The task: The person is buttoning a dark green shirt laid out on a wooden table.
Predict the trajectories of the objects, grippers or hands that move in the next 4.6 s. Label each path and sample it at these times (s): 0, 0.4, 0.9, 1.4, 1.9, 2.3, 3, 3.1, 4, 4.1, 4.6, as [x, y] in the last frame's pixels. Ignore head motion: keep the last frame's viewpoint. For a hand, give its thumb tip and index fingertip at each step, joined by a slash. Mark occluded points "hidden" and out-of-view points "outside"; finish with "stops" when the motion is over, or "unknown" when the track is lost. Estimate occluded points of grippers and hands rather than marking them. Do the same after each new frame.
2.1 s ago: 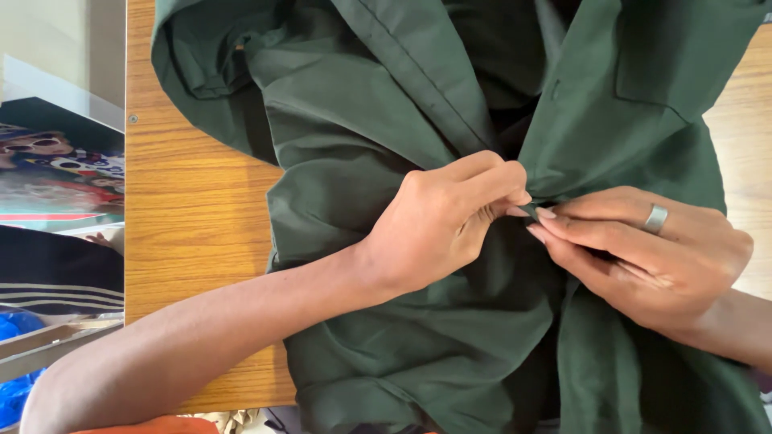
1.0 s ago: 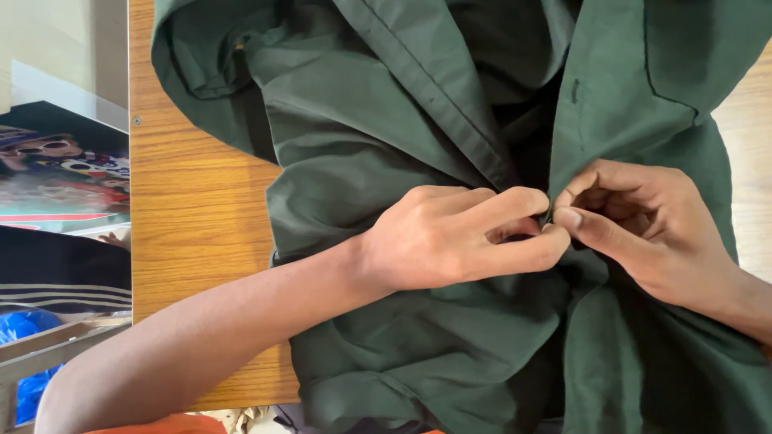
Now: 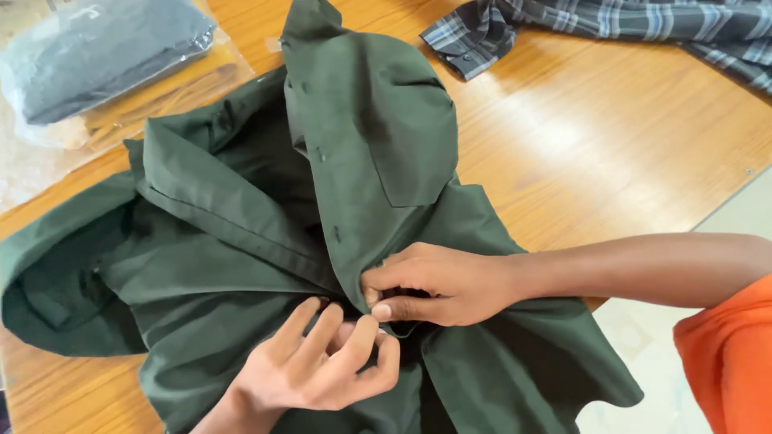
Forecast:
dark green shirt: [332, 289] [333, 291] [355, 290] [363, 273] [363, 267] [367, 269] [374, 278] [377, 279] [360, 276] [362, 276] [367, 280]
left hand: [342, 314]/[380, 328] [358, 315]/[382, 321] [359, 313]/[364, 313] [338, 277]/[319, 232] [350, 269]/[336, 247] [339, 273]/[335, 215] [369, 251]/[355, 241] [370, 249]/[356, 241] [360, 235]/[341, 230] [362, 237]/[343, 230] [359, 237]/[339, 239]
right hand: [379, 314]/[391, 306] [382, 295]/[397, 303] [395, 301]/[408, 300] [451, 347]/[482, 327] [364, 241]/[419, 224] [387, 230]/[397, 218] [395, 242]/[388, 222] [397, 244]/[390, 224] [387, 228]/[383, 214] [389, 229]/[384, 214] [384, 240]/[381, 219]

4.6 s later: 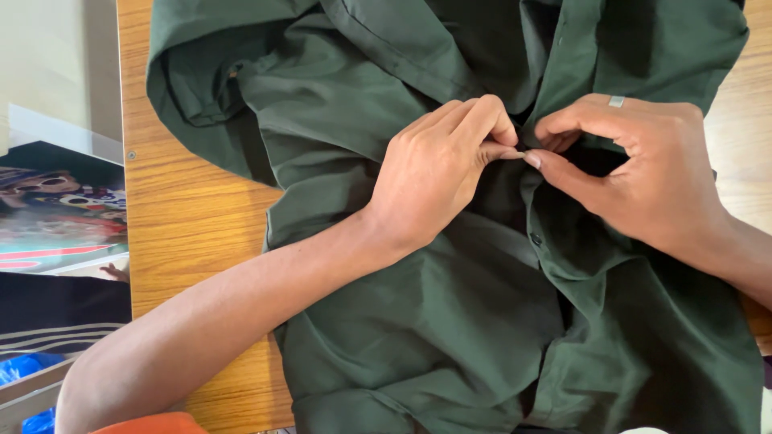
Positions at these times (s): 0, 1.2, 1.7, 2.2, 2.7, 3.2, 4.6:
dark green shirt: [501, 199] [504, 198] [511, 203] [515, 205] [519, 206] [510, 195] [520, 180]
left hand: [510, 145]/[490, 138] [514, 153]/[518, 142] [505, 153]/[508, 154] [511, 160]/[520, 188] [520, 163]/[557, 208] [521, 118]/[502, 121] [498, 123]/[483, 97]
right hand: [537, 158]/[546, 131] [564, 182]/[560, 154] [555, 192]/[557, 174] [561, 185]/[558, 212] [573, 183]/[581, 219] [547, 289]/[592, 265] [578, 111]/[600, 107]

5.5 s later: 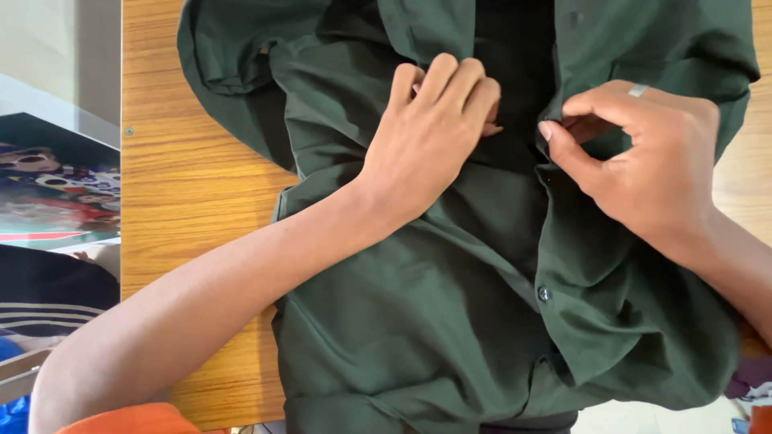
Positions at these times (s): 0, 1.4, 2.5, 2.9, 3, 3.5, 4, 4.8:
dark green shirt: [507, 187] [503, 197] [496, 187] [496, 187] [495, 186] [494, 189] [494, 191] [491, 196]
left hand: [487, 124]/[479, 108] [509, 137]/[501, 137] [517, 119]/[489, 139] [504, 101]/[486, 129] [502, 98]/[486, 132] [498, 99]/[479, 130] [504, 101]/[471, 132] [504, 113]/[482, 148]
right hand: [552, 124]/[570, 114] [538, 151]/[550, 135] [511, 160]/[511, 137] [518, 157]/[509, 133] [521, 156]/[510, 133] [526, 162]/[509, 144] [532, 153]/[522, 132] [514, 152]/[522, 151]

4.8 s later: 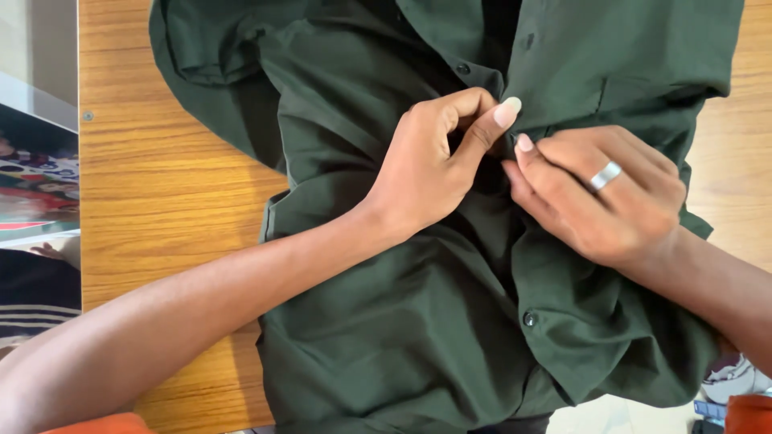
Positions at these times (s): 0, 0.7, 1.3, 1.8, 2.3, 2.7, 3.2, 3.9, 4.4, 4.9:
dark green shirt: [495, 193] [493, 196] [501, 197] [504, 200] [515, 201] [522, 210] [517, 209] [506, 201] stops
left hand: [515, 105]/[486, 141] [514, 98]/[494, 145] [530, 149]/[502, 155] [536, 155]/[508, 151] [497, 131]/[508, 71] [523, 128]/[532, 92] [525, 111]/[533, 71] [525, 115]/[518, 101] [515, 110]/[489, 102] [522, 119]/[495, 112]
right hand: [522, 148]/[534, 147] [540, 137]/[539, 148] [540, 139]/[561, 136] [547, 150]/[556, 147] [545, 243]/[564, 232] [556, 91]/[594, 99] [579, 110]/[583, 97] [538, 145]/[543, 126] [602, 119]/[612, 106] [552, 124]/[561, 118]

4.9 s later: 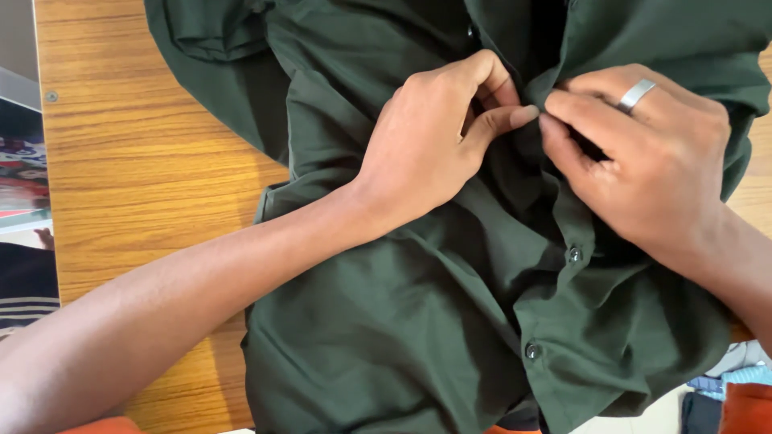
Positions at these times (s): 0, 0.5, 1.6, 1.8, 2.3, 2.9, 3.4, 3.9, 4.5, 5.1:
dark green shirt: [507, 193] [496, 191] [513, 209] [512, 207] [530, 203] [520, 183] [519, 189] [517, 189] [513, 189] [501, 182]
left hand: [524, 110]/[496, 104] [508, 77]/[488, 80] [497, 135]/[478, 138] [503, 136]/[484, 139] [522, 115]/[505, 117] [484, 46]/[465, 44] [524, 105]/[508, 104] [533, 101]/[514, 107] [522, 96]/[514, 104] [527, 84]/[508, 112]
right hand: [555, 116]/[565, 109] [587, 125]/[603, 109] [560, 168]/[549, 155] [558, 157]/[554, 138] [557, 130]/[567, 115] [603, 91]/[618, 81] [556, 115]/[575, 101] [570, 102]/[575, 93] [543, 105]/[563, 98] [531, 108]/[540, 100]

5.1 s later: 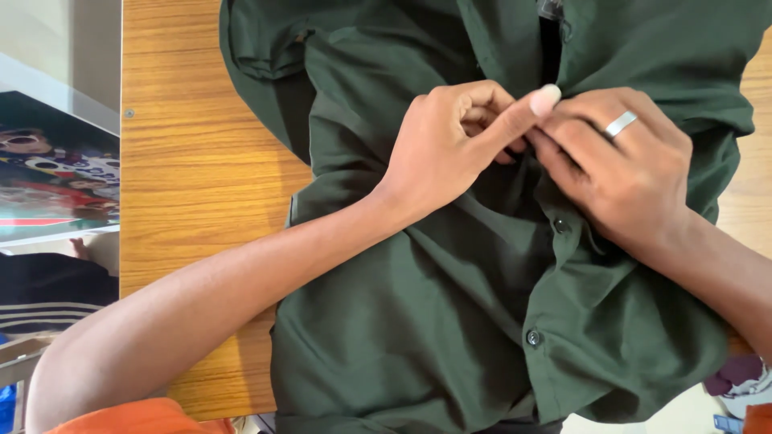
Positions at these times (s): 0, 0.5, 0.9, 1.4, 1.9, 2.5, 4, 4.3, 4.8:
left hand: [538, 102]/[521, 127] [519, 101]/[514, 122] [523, 99]/[524, 120] [530, 105]/[519, 121] [528, 105]/[513, 129] [531, 116]/[525, 146] [547, 143]/[531, 138] [508, 107]/[517, 81] [493, 123]/[533, 74]
right hand: [542, 124]/[551, 117] [541, 120]/[547, 114] [553, 116]/[561, 113] [556, 114]/[568, 112] [568, 119]/[572, 110] [554, 114]/[568, 111] [571, 135]/[587, 130] [550, 188]/[568, 177] [549, 118]/[582, 100]

